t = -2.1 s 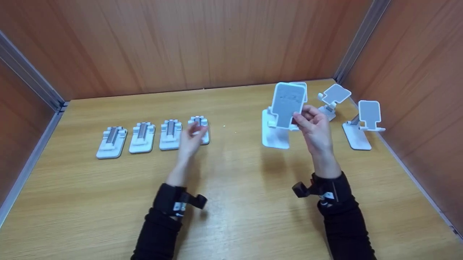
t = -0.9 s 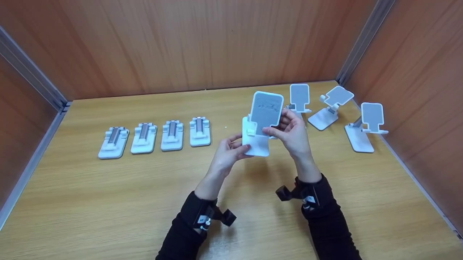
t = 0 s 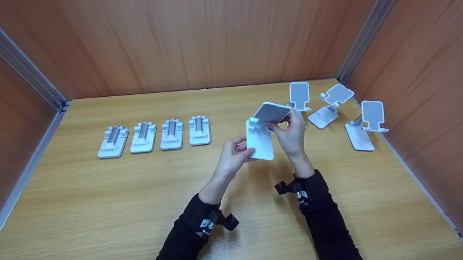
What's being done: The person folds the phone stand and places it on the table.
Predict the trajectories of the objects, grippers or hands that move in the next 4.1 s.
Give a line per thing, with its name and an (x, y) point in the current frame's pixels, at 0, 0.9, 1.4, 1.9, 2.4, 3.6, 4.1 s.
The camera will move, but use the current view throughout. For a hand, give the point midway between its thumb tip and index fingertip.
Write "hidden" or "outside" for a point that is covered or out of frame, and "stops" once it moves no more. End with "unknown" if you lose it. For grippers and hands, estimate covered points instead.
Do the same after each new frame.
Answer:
white folding phone stand: (263, 129) (260, 130) (256, 132) (252, 133) (251, 134) (251, 129) (251, 129)
left hand: (250, 143) (247, 142) (244, 141) (242, 140) (242, 139) (238, 132) (241, 133)
right hand: (267, 115) (267, 108) (265, 117) (260, 129) (254, 138) (260, 129) (259, 130)

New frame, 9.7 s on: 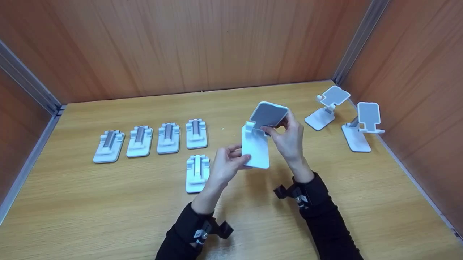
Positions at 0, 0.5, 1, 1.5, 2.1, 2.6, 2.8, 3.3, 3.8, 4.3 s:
white folding phone stand: (260, 134) (258, 133) (257, 133) (253, 137) (246, 141) (249, 139) (249, 138) stops
left hand: (245, 150) (243, 149) (243, 149) (240, 148) (237, 146) (237, 145) (237, 144) (235, 141) (233, 136) (238, 139)
right hand: (264, 118) (270, 111) (266, 108) (263, 117) (252, 138) (253, 137) (263, 126) (255, 130) stops

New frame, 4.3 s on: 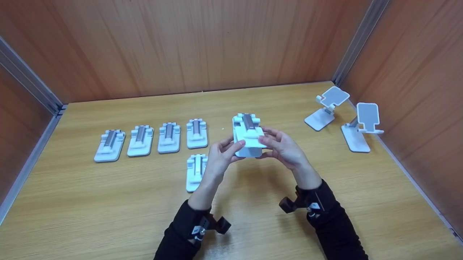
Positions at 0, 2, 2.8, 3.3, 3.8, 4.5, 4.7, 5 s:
white folding phone stand: (248, 134) (169, 170) (166, 173) stops
white folding phone stand: (362, 128) (363, 128) (363, 130) (352, 119) (305, 123) (263, 129) stops
left hand: (238, 138) (154, 176) (150, 184) (151, 178) (200, 151) (248, 144) (245, 145) (244, 147)
right hand: (255, 133) (381, 121) (365, 126) (362, 113) (312, 119) (271, 125) stops

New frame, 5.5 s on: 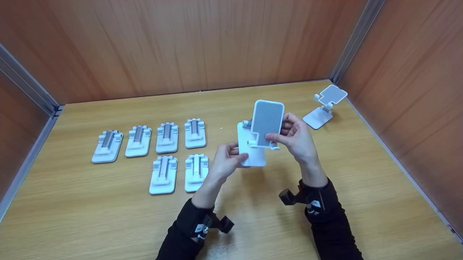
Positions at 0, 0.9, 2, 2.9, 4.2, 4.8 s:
white folding phone stand: (260, 134) (254, 138) (250, 139) (240, 133) (246, 131) (245, 131)
left hand: (244, 149) (245, 148) (240, 147) (232, 140) (233, 133) (235, 138)
right hand: (267, 129) (260, 129) (263, 128) (246, 143) (253, 130) (252, 133)

